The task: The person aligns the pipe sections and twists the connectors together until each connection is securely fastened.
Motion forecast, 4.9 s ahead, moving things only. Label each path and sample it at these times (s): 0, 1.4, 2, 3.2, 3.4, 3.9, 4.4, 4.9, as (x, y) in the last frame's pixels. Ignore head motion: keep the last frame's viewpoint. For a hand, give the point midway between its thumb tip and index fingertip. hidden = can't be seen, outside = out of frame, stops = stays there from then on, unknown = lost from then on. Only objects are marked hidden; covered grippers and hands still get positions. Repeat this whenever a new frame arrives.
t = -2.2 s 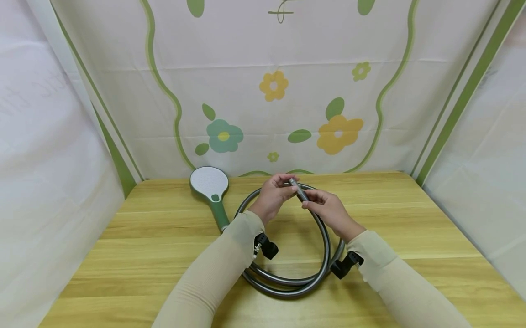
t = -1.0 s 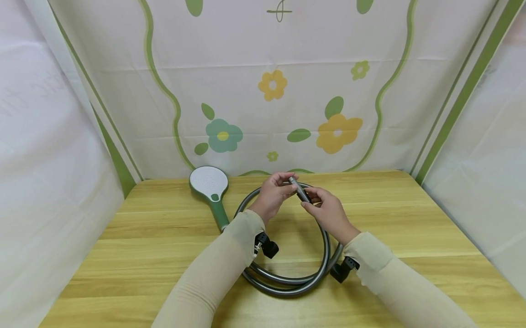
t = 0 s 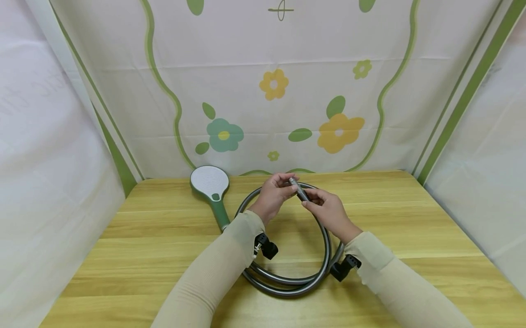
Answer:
small chrome valve fitting: (293, 183) (293, 183) (293, 185) (298, 187) (299, 187) (301, 189) (303, 189) (306, 192)
left hand: (298, 180) (297, 181) (298, 183) (302, 185) (304, 186) (305, 187) (307, 188) (310, 191)
right hand: (302, 197) (303, 197) (304, 198) (307, 202) (309, 202) (310, 204) (312, 203) (314, 206)

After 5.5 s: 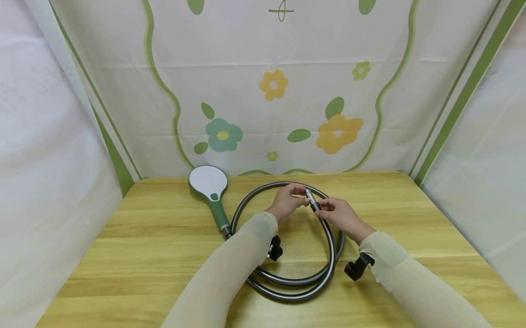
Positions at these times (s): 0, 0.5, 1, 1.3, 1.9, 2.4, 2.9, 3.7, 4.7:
small chrome valve fitting: (309, 195) (313, 199) (315, 202) (316, 203) (318, 207) (319, 208) stops
left hand: (310, 197) (313, 200) (316, 203) (316, 205) (318, 209) stops
right hand: (316, 210) (320, 213) (322, 217) (323, 219) (324, 223) stops

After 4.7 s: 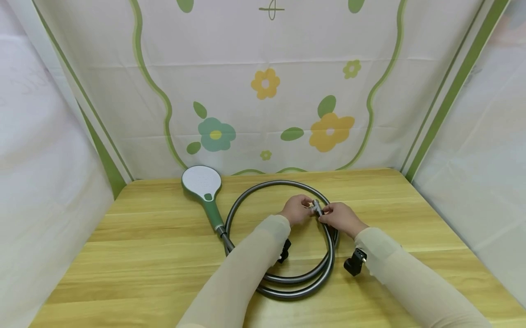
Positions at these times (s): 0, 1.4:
left hand: (315, 208) (278, 192)
right hand: (321, 219) (326, 209)

